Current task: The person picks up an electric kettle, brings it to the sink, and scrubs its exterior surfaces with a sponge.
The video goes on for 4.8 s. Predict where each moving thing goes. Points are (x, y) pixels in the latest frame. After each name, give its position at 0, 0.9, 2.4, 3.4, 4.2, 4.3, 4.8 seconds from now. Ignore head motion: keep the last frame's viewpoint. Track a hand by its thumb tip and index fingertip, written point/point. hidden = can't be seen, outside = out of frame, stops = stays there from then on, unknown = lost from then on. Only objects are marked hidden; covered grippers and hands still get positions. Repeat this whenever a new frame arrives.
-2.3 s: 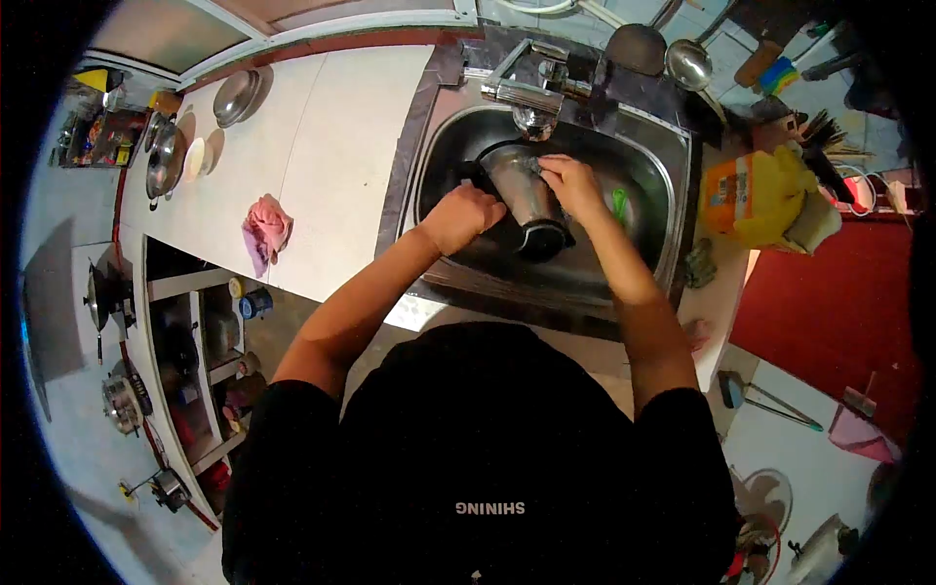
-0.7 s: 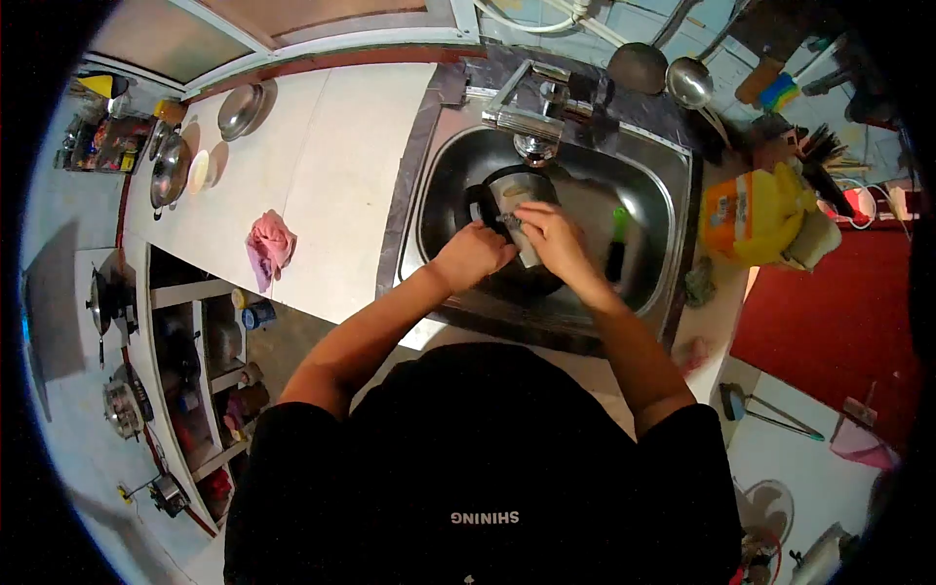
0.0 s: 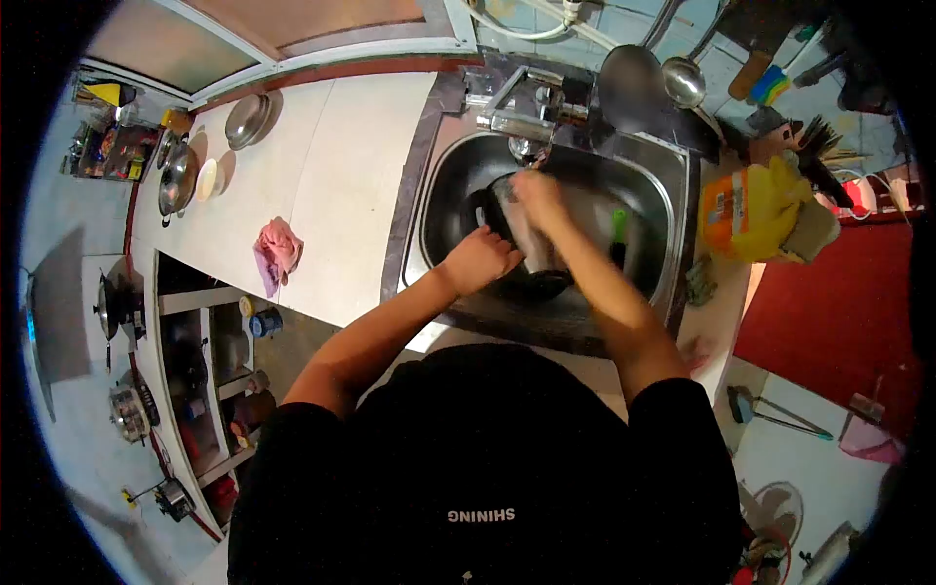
steel electric kettle with black handle: (525, 234) (526, 239) (519, 220) (523, 226) (524, 221) (525, 218) (523, 211)
left hand: (504, 262)/(504, 258) (507, 265)/(513, 259) (489, 260)/(493, 252) (497, 265)/(502, 258) (499, 262)/(504, 254) (499, 257)/(503, 252) (494, 253)/(502, 239)
right hand: (523, 185)/(518, 180) (510, 193)/(504, 192) (530, 172)/(536, 169) (534, 175)/(533, 180) (540, 175)/(537, 178) (539, 182)/(538, 183) (551, 214)/(546, 204)

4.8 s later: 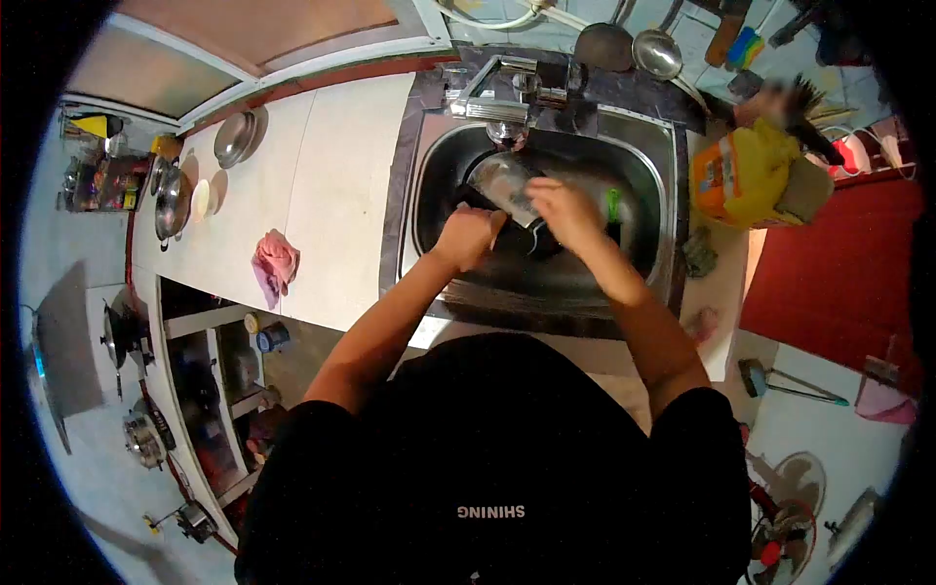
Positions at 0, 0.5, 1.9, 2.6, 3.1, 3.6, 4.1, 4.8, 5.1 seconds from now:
steel electric kettle with black handle: (510, 197) (503, 196) (492, 219) (478, 211) (505, 218) (508, 222) (510, 226) (519, 224) (511, 230)
gray and yellow scrubbing sponge: (529, 197) (525, 198) (493, 174) (506, 257) (535, 209) (537, 207) (526, 183) (542, 185) (515, 193)
left hand: (486, 241)/(492, 227) (492, 226)/(492, 217) (450, 173)/(501, 193) (460, 158)/(478, 163) (463, 177)/(478, 173) (496, 219)/(495, 188) (502, 223)/(492, 203) (517, 214)/(500, 212) (490, 183)/(494, 207)
right hand: (539, 197)/(532, 188) (534, 201)/(532, 192) (504, 188)/(495, 169) (521, 262)/(516, 250) (529, 213)/(539, 191) (542, 220)/(546, 195) (525, 195)/(526, 177) (547, 193)/(543, 180) (523, 204)/(522, 183)

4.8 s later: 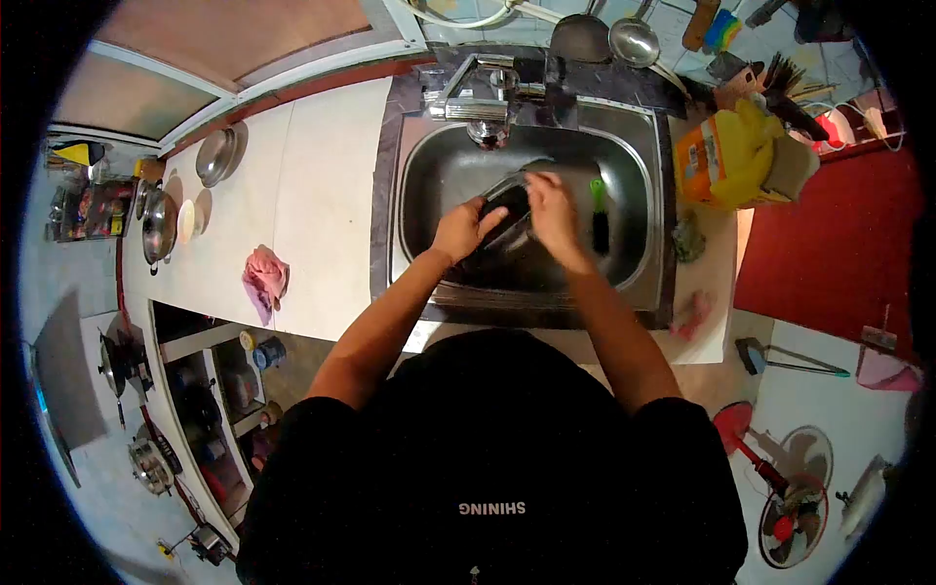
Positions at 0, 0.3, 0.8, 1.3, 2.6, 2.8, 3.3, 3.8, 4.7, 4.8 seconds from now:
steel electric kettle with black handle: (506, 222) (499, 228) (500, 222) (493, 213) (479, 216) (483, 217) stops
gray and yellow scrubbing sponge: (526, 181) (500, 192) (515, 176) (551, 209) (509, 185) (516, 204) (519, 196) (522, 188) hidden hidden
left hand: (503, 212)/(486, 212) (474, 183)/(480, 207) (476, 178)/(489, 201) (499, 251)/(491, 229) (484, 269)/(480, 254) (485, 270)/(481, 255) (484, 276)/(481, 266) (492, 269)/(484, 254) stops
right hand: (532, 189)/(527, 176) (509, 202)/(506, 181) (518, 187)/(514, 171) (558, 214)/(553, 201) (516, 187)/(510, 184) (525, 210)/(518, 203) (444, 213)/(439, 211) (521, 192)/(515, 191) (513, 217)/(512, 212) (526, 214)/(526, 208)

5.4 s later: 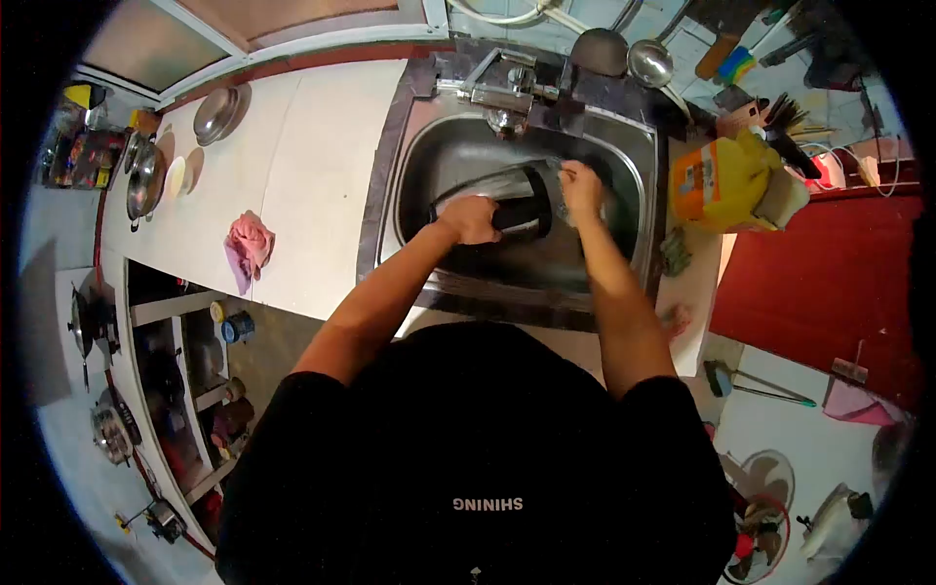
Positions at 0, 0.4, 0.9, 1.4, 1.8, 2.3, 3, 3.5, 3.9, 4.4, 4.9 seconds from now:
steel electric kettle with black handle: (494, 205) (502, 214) (497, 218) (496, 221) (494, 223) (485, 223) (490, 216) (491, 217) (496, 219) stops
gray and yellow scrubbing sponge: (557, 171) (544, 190) (518, 174) (501, 176) (491, 179) (485, 178) (530, 206) (521, 220) (519, 221) (525, 197) (512, 194)
left hand: (504, 238)/(491, 223) (497, 180)/(491, 203) (484, 168)/(486, 204) (481, 161)/(483, 196) (452, 141)/(488, 187) (425, 141)/(478, 173) (487, 187)/(486, 187) (503, 171)/(499, 186) (510, 171)/(510, 182) (492, 159)/(491, 182) (461, 148)/(478, 176)
right hand: (560, 172)/(563, 164) (546, 194)/(551, 179) (523, 185)/(528, 170) (508, 173)/(509, 164) (497, 182)/(496, 175) (492, 176)/(488, 169) (539, 200)/(536, 191) (535, 196)/(529, 190) (524, 190)/(522, 184) (540, 202)/(532, 186) (515, 209)/(500, 198)

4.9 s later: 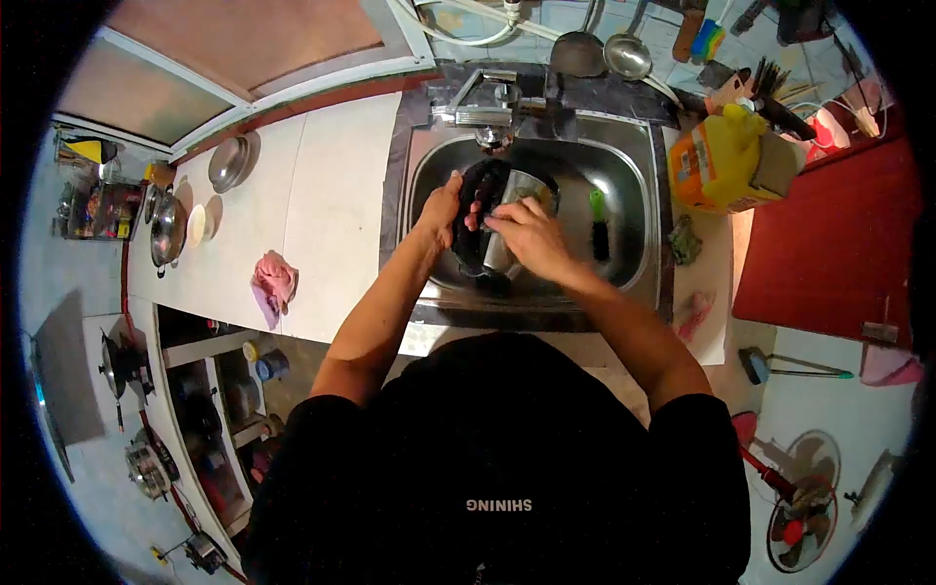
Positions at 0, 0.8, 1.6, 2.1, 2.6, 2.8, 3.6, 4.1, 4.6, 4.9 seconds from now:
steel electric kettle with black handle: (502, 224) (500, 216) (495, 216) (504, 222) (519, 225) (513, 226) (511, 212) (514, 217) (519, 232) (527, 232)
gray and yellow scrubbing sponge: (512, 205) (528, 214) (510, 233) (509, 194) (521, 168) (505, 191) (516, 176) (520, 179) (512, 192) (528, 179)
left hand: (458, 169)/(477, 193) (433, 177)/(455, 200) (432, 187)/(463, 206) (459, 177)/(485, 209) (471, 178)/(492, 212) (469, 185)/(484, 219) (440, 184)/(463, 217) (439, 188)/(461, 221) (469, 186)/(488, 226) (480, 184)/(498, 224)
right hand: (517, 219)/(501, 210) (537, 222)/(524, 210) (523, 242)/(509, 232) (523, 206)/(507, 196) (536, 188)/(522, 170) (515, 207)/(501, 195) (536, 176)/(523, 158) (542, 184)/(531, 166) (520, 207)/(507, 197) (535, 194)/(522, 184)

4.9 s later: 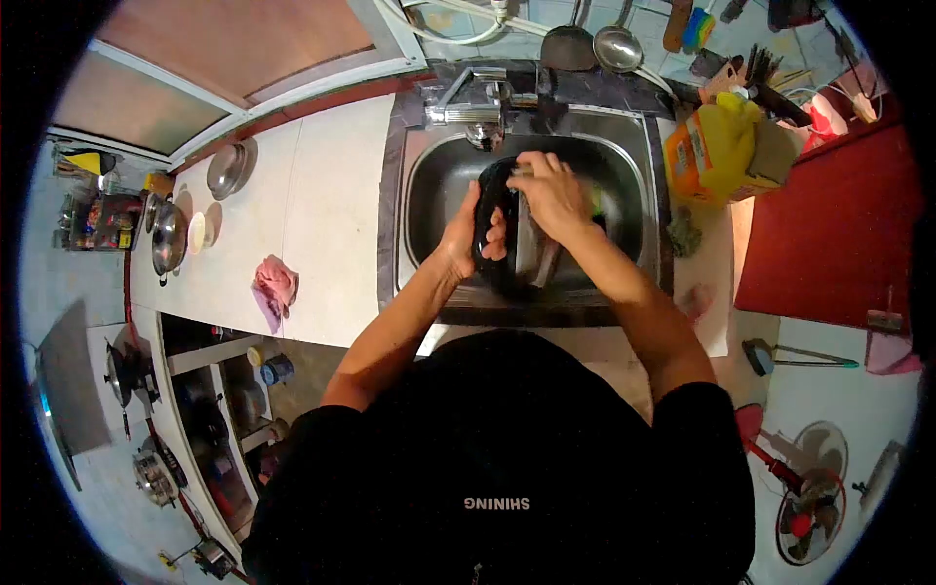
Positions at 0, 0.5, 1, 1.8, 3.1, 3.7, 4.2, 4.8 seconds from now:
steel electric kettle with black handle: (521, 228) (507, 222) (497, 231) (500, 229) (502, 225) (507, 228) stops
gray and yellow scrubbing sponge: (521, 175) hidden hidden (503, 243) (500, 241) (528, 222) stops
left hand: (472, 182)/(491, 221) (508, 191)/(501, 212) (487, 189)/(480, 189) (497, 186)/(488, 196) stops
right hand: (527, 190)/(515, 181) (519, 199)/(518, 194) (503, 209)/(502, 200) (514, 230)/(503, 219) (513, 226)/(508, 217) (534, 204)/(529, 191) (536, 200)/(530, 194) (536, 190)/(536, 188)

